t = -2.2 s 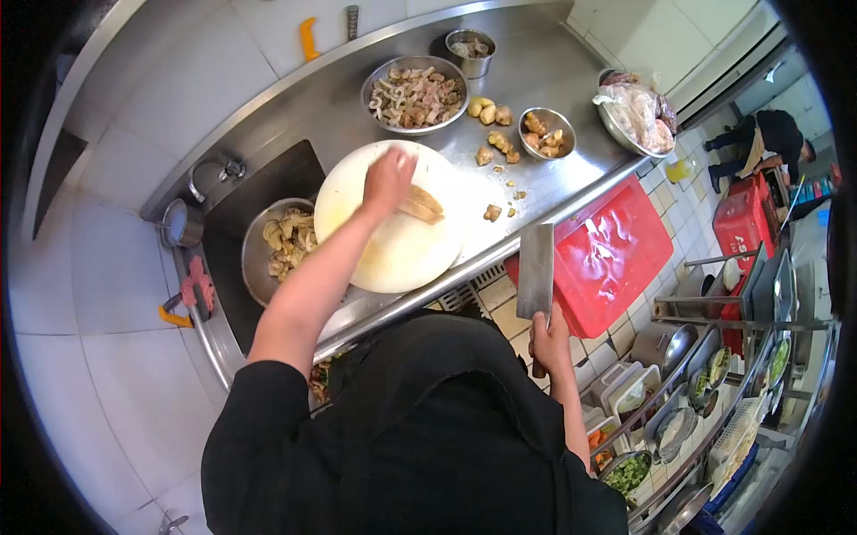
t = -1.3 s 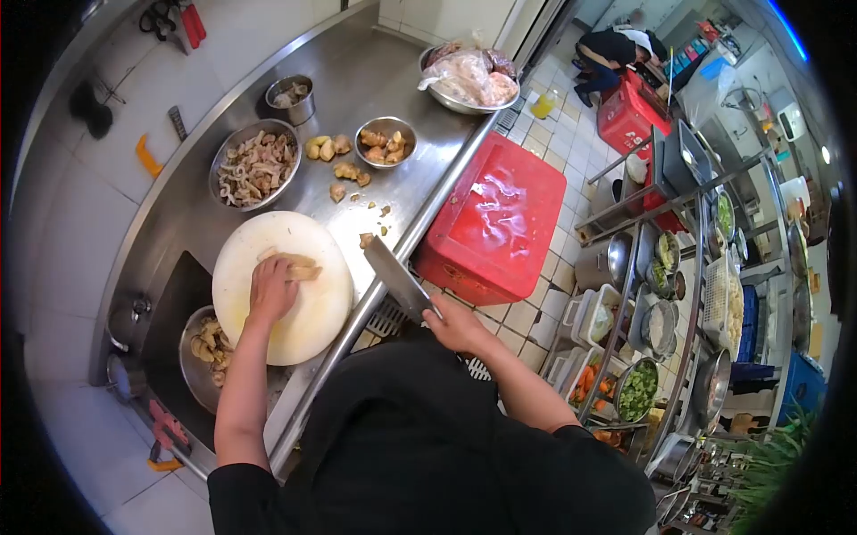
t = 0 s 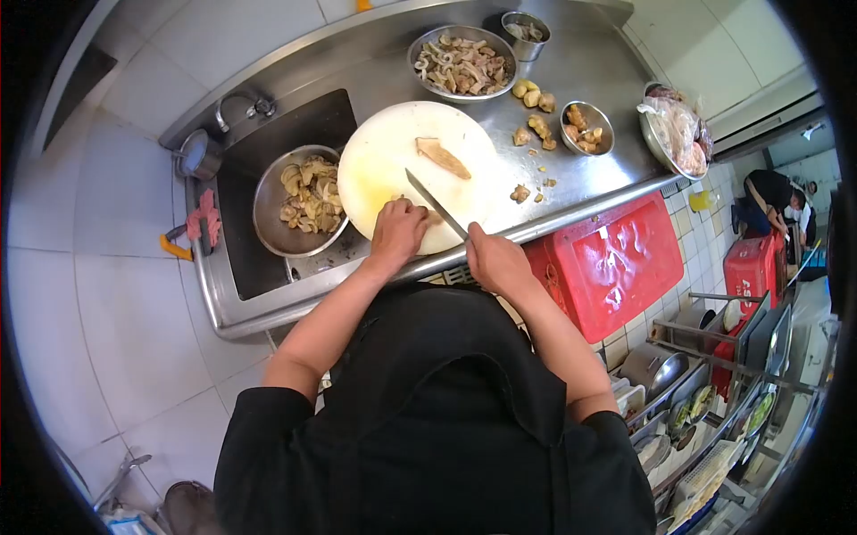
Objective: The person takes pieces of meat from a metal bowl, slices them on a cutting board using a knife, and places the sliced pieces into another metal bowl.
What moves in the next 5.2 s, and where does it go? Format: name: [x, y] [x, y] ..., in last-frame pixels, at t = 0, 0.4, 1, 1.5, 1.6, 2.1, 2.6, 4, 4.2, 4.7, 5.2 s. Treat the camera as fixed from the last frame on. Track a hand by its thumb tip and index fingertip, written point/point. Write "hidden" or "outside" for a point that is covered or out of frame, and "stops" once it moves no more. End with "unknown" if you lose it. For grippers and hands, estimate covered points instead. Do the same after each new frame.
steel cleaver: [441, 209] [428, 207] [431, 210] [468, 247] [463, 242] [428, 217] [428, 212] [448, 241] [429, 222] [410, 213] [482, 233]
tan strip of meat: [427, 214] [421, 212] [425, 214] [419, 215] [419, 215] [417, 214] [413, 213] [405, 212] [400, 214] [420, 217] [420, 215]
left hand: [427, 220]/[424, 211] [425, 220]/[424, 212] [421, 219]/[421, 212] [418, 219]/[417, 213] [416, 220]/[416, 214] [417, 220]/[417, 213] [405, 214]/[406, 208] [397, 215]/[398, 208] [394, 215]/[396, 209] [401, 219]/[400, 213] [399, 211]/[397, 200]
right hand: [472, 242]/[478, 236] [468, 242]/[467, 237] [467, 244]/[469, 238] [501, 281]/[505, 272] [497, 276]/[500, 272] [465, 251]/[467, 248] [462, 247]/[466, 243] [480, 270]/[486, 264] [459, 255]/[466, 250] [440, 246]/[446, 240] [501, 268]/[501, 261]

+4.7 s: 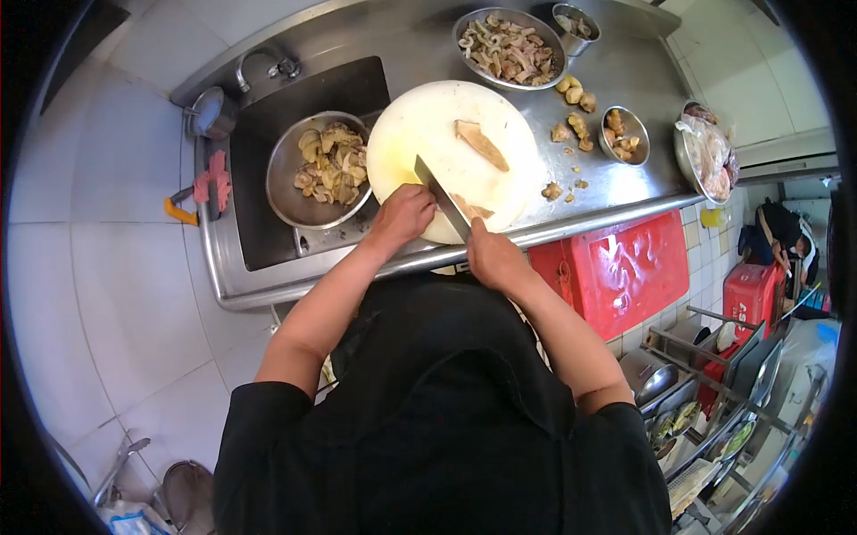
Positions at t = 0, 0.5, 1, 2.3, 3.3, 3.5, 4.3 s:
steel cleaver: [445, 201] [516, 230] [497, 218] [536, 229] [503, 239] [491, 213] [473, 201]
tan strip of meat: [458, 207] [457, 205] [484, 188] hidden hidden hidden hidden
tapered tan strip of meat: [481, 144] [481, 144] [481, 144] [465, 198] [438, 194] [443, 196] [456, 201]
left hand: [433, 205]/[432, 198] [431, 196]/[430, 183] [485, 178]/[476, 160] [453, 211]/[458, 198] [467, 208]/[466, 203] [463, 210]/[464, 205] [456, 205]/[455, 197]
right hand: [473, 239]/[479, 233] [531, 269]/[531, 261] [501, 245]/[499, 246] [543, 269]/[543, 269] [531, 279]/[535, 271] [515, 257]/[519, 252] [498, 245]/[504, 239]

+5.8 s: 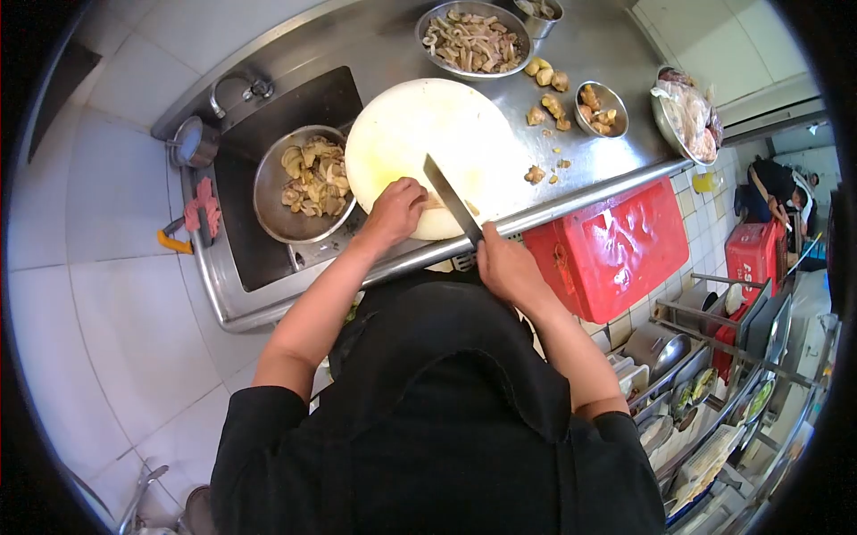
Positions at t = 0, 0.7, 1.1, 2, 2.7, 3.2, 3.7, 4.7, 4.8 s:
steel cleaver: [455, 203] [467, 228] [413, 176] [430, 194] [462, 216] [412, 185] [416, 192] [421, 201] [436, 215]
tapered tan strip of meat: [430, 202] [425, 198] [419, 198] [415, 200] [416, 200] [438, 193] [445, 195] stops
left hand: [421, 201]/[424, 190] [417, 194]/[415, 188] [417, 196]/[413, 189] [406, 200]/[404, 190] [407, 199]/[405, 191] [409, 197]/[406, 189] [407, 195]/[404, 187] stops
right hand: [486, 244]/[490, 240] [497, 261]/[503, 254] [444, 211]/[448, 207] [462, 228]/[467, 223] [492, 252]/[498, 246] [442, 218]/[446, 212] [449, 227]/[452, 220] [456, 234]/[460, 224] [474, 249]/[476, 240]

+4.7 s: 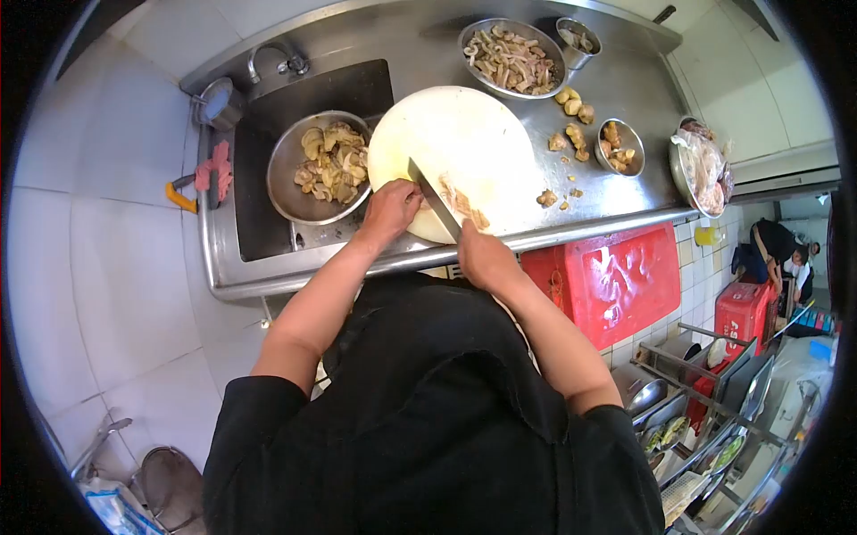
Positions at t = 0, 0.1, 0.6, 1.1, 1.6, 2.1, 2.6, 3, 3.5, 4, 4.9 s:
steel cleaver: [437, 202] [449, 219] [467, 237] [423, 188] [428, 200] [487, 227] [491, 228] [515, 146] [542, 190] [510, 233] [503, 230]
tapered tan strip of meat: [459, 202] [461, 204] [464, 204] [453, 195] [455, 202] [442, 201] [477, 203] [507, 113] hidden hidden hidden
left hand: [418, 193]/[416, 190] [419, 195]/[416, 189] [418, 197]/[417, 190] [412, 201]/[414, 193] [409, 203]/[414, 195] [412, 185]/[412, 180] [490, 198]/[476, 177] [514, 102]/[509, 94] [431, 28]/[438, 29] [300, 144]/[300, 140] [302, 126]/[306, 122]
right hand: [466, 241]/[470, 232] [480, 257]/[483, 250] [496, 268]/[501, 262] [448, 219]/[455, 212] [452, 232]/[460, 226] [502, 265]/[506, 257] [495, 256]/[492, 256] [516, 172]/[520, 175] [548, 222]/[549, 225] [518, 266]/[529, 265] [505, 266]/[515, 262]

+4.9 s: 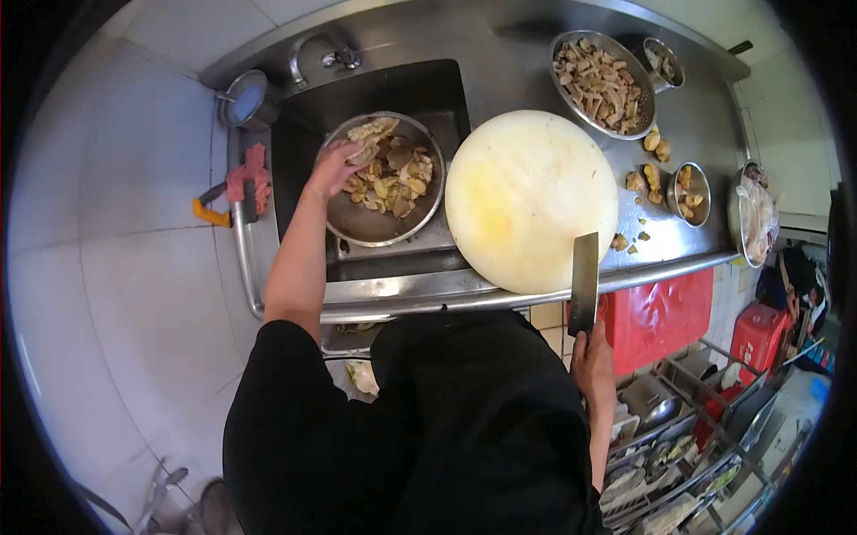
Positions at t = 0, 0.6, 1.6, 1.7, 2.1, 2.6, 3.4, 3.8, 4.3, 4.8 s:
steel cleaver: [584, 290] [589, 303] [571, 268] [573, 282] [565, 250] [569, 282] [570, 292] [552, 240] [567, 296] [549, 247]
grey-brown piece of meat: [370, 135] [547, 252] [553, 263] [552, 264] [554, 268] [552, 262] [544, 264] stops
left hand: [358, 139]/[361, 130] [515, 252]/[543, 240] [552, 273]/[553, 260] [552, 270]/[553, 261] [551, 273]/[555, 265] [551, 272]/[552, 260] [546, 269]/[544, 260] [544, 271]/[545, 264] [539, 268]/[536, 259] [537, 270]/[537, 263]
right hand: [582, 329]/[591, 324] [591, 338]/[594, 332] [587, 314]/[586, 308] [590, 330]/[590, 321] [579, 295]/[580, 287] [582, 331]/[587, 322] [586, 345]/[585, 335] [570, 287]/[569, 274] [585, 347]/[586, 338] [567, 293]/[566, 282]

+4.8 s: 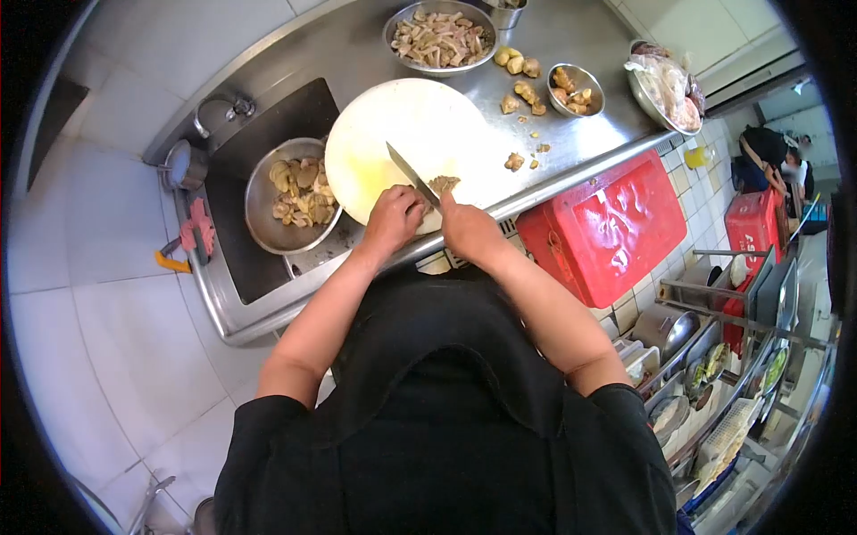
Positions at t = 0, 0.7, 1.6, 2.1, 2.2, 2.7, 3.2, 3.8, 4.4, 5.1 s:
steel cleaver: [416, 179] [431, 207] [434, 205] [406, 191] [404, 188] [436, 195] [423, 205] [438, 214] [426, 213] [430, 214]
grey-brown piece of meat: [423, 201] [418, 210] [414, 204] [412, 208] [414, 209] [410, 207] stops
left hand: [419, 206]/[419, 200] [414, 205]/[410, 197] [410, 206]/[404, 200] [410, 204]/[405, 199] [410, 206]/[405, 201] [405, 208]/[402, 201] stops
right hand: [454, 214]/[452, 206] [472, 243]/[471, 236] [476, 243]/[476, 236] [448, 224]/[447, 218] [444, 220]/[443, 215] [468, 229]/[474, 224] [465, 237]/[462, 232] [477, 239]/[477, 235] [470, 246]/[468, 240] [467, 239]/[473, 233]

